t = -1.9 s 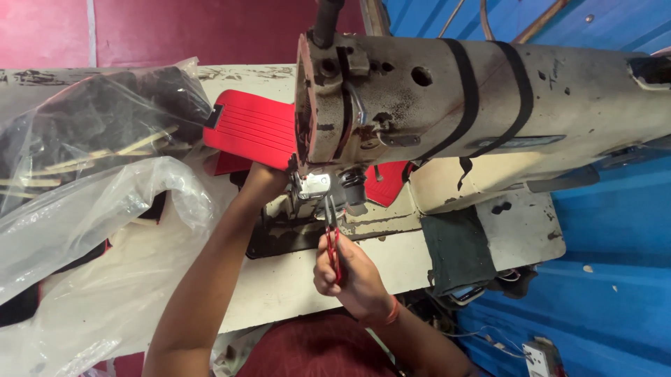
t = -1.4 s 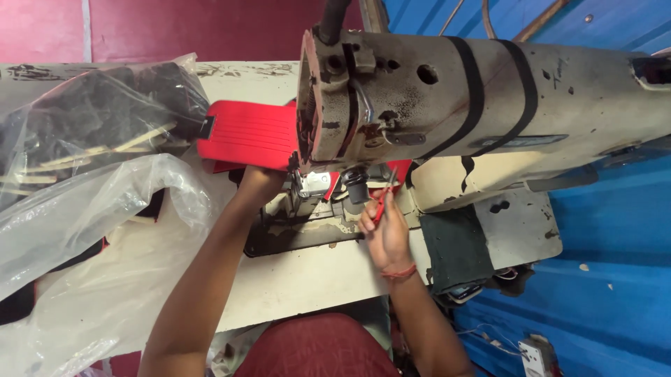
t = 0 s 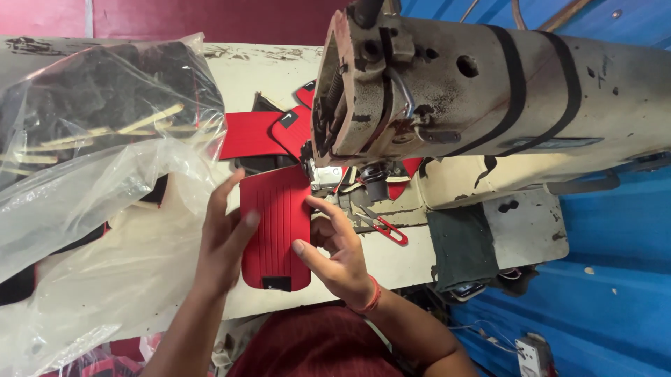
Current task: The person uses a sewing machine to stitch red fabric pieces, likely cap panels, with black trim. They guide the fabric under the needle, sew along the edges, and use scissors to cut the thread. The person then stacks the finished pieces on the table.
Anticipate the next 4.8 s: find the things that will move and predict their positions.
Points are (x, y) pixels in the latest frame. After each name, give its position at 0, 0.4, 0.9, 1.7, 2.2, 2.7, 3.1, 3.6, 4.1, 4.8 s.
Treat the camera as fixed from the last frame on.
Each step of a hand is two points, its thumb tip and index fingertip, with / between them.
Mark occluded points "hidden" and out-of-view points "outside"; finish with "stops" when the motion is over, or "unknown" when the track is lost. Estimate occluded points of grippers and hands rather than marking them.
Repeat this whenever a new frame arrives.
red ribbed fabric panel with black tab: (276, 227) (283, 243) (285, 236) (286, 240) (290, 227) (295, 229) (313, 229) (354, 206) (352, 203) (347, 187)
left hand: (255, 217)/(241, 180) (272, 213)/(269, 185) (276, 201)/(276, 180) (277, 200)/(271, 191) (274, 187)/(271, 181) (267, 188)/(270, 183) (281, 188)/(292, 173) (313, 214)/(307, 179) (311, 212)/(305, 175) (299, 186)/(295, 154)
right hand: (297, 247)/(307, 200) (307, 260)/(315, 212) (308, 255)/(318, 209) (311, 256)/(317, 209) (314, 240)/(317, 196) (321, 235)/(321, 199) (346, 231)/(347, 199) (396, 208)/(405, 176) (398, 211)/(413, 178) (394, 183)/(403, 155)

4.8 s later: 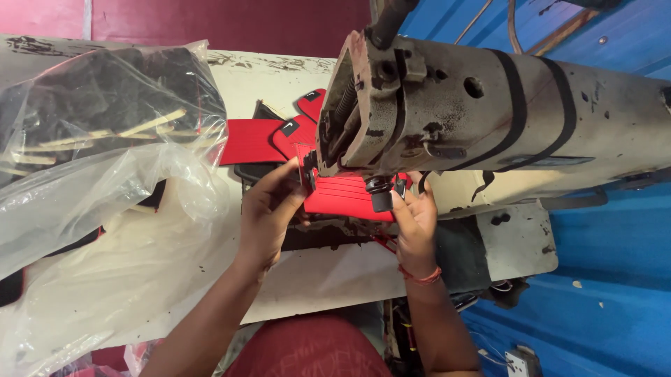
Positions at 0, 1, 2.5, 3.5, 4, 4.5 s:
red ribbed fabric panel with black tab: (349, 196) (337, 183) (291, 161) (292, 145) (273, 216) (268, 203)
left hand: (303, 194)/(299, 162) (303, 156)/(306, 144) (265, 184)/(277, 179) (271, 148)/(285, 142) (304, 228)/(297, 213) (292, 215)/(286, 194)
right hand: (395, 194)/(404, 167) (392, 186)/(404, 190) (313, 264)/(311, 252) stops

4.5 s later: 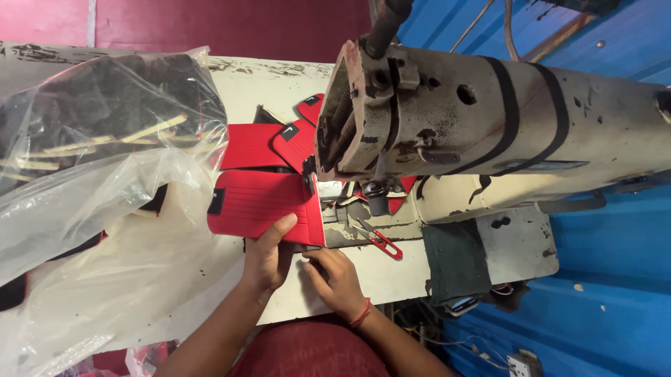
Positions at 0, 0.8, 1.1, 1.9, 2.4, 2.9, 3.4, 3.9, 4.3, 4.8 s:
red ribbed fabric panel with black tab: (265, 206) (259, 175) (262, 164) (259, 165) (260, 156) (250, 216) (359, 227) (356, 223) (354, 212) (347, 192)
left hand: (289, 218)/(283, 197) (287, 180)/(285, 167) (285, 171)/(281, 157) (282, 170)/(279, 154) (282, 167)/(280, 149) (159, 246)/(195, 223) (312, 225)/(304, 207) (304, 228)/(305, 215) (303, 214)/(302, 203) (298, 183)/(286, 185)
right hand: (307, 267)/(306, 255) (308, 265)/(308, 255) (307, 264)/(307, 254) (307, 264)/(306, 254) (308, 265)/(308, 256) (328, 269)/(324, 255) (387, 248)/(394, 221) (388, 250)/(413, 213) (391, 230)/(411, 193) (389, 196)/(402, 165)

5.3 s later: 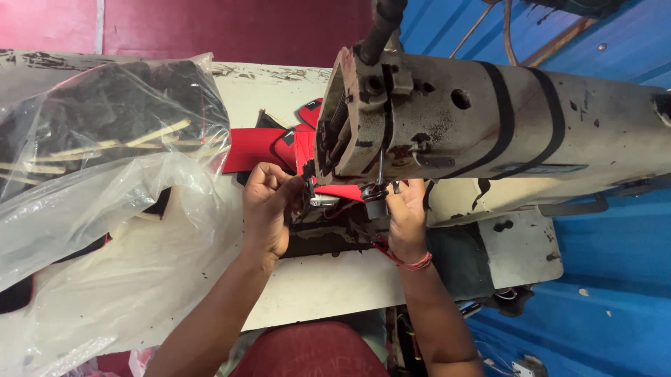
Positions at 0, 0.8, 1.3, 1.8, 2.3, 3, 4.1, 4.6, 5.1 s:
red ribbed fabric panel with black tab: (338, 190) (306, 147) (288, 160) (282, 167) (284, 166) (285, 156) (284, 150) (277, 221) (268, 222)
left hand: (297, 176)/(283, 180) (301, 166)/(308, 157) (285, 195)/(290, 187) (289, 195)/(283, 184) (288, 197)/(285, 192) (288, 187)/(284, 177) (266, 157)/(285, 154) (305, 234)/(300, 217) (293, 231)/(289, 217)
right hand: (388, 191)/(395, 159) (388, 183)/(394, 152) (325, 264)/(322, 246) (323, 263)/(319, 251) stops

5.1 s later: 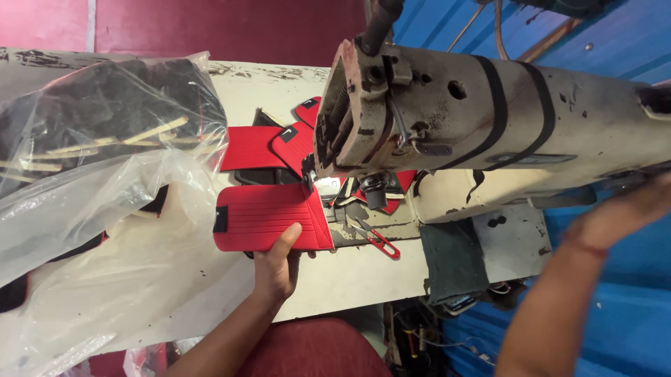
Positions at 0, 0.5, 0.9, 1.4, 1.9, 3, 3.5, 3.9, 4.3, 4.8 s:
red ribbed fabric panel with black tab: (272, 218) (271, 216) (275, 212) (276, 203) (274, 186) (270, 169) (273, 122) (285, 131) (277, 143) (277, 143)
translucent white plastic bag of fabric pieces: (99, 241) (99, 241) (99, 241) (99, 241) (99, 241) (99, 241) (99, 241) (99, 241) (99, 241) (98, 188)
left hand: (297, 227)/(293, 213) (279, 229)/(279, 224) (284, 228)/(278, 220) (286, 217)/(283, 212) (281, 197)/(277, 191) (289, 180)/(291, 176) (288, 136)/(281, 127) (288, 139)/(289, 137) (136, 234)/(89, 197) outside
right hand: (661, 176)/(656, 154) (325, 282)/(328, 270) (322, 279)/(325, 268) (324, 280)/(325, 269) (503, 219)/(534, 214) unknown

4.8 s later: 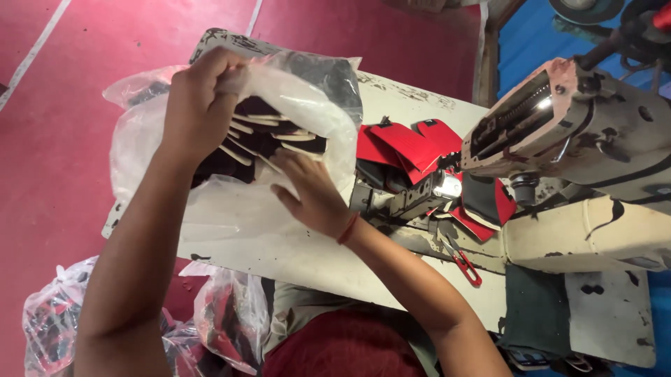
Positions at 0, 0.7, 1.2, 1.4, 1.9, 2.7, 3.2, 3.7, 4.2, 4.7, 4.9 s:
translucent white plastic bag of fabric pieces: (236, 162) (261, 171) (272, 172) (271, 174) (270, 170) (266, 171) (271, 171) (273, 170) (291, 183) (307, 192) (307, 192)
stack of red fabric panels: hidden hidden hidden hidden hidden hidden hidden hidden (374, 265) (418, 277) (419, 271)
left hand: (230, 84)/(241, 69) (244, 107)/(263, 90) (267, 110)/(285, 93) (259, 119)/(284, 93) (245, 119)/(274, 93) (256, 101)/(272, 80) (260, 117)/(279, 92) (253, 112)/(267, 89) (265, 114)/(276, 101) (343, 235)/(326, 199) (406, 326)/(433, 272)
right hand: (273, 192)/(269, 162) (297, 146)/(289, 99) (275, 132)/(275, 104) (259, 134)/(256, 114) (234, 131)/(235, 113) (288, 112)/(286, 95) (293, 126)/(289, 95) (311, 122)/(313, 101) (419, 274)/(422, 231) (456, 280)/(451, 256) (447, 273)/(451, 252)

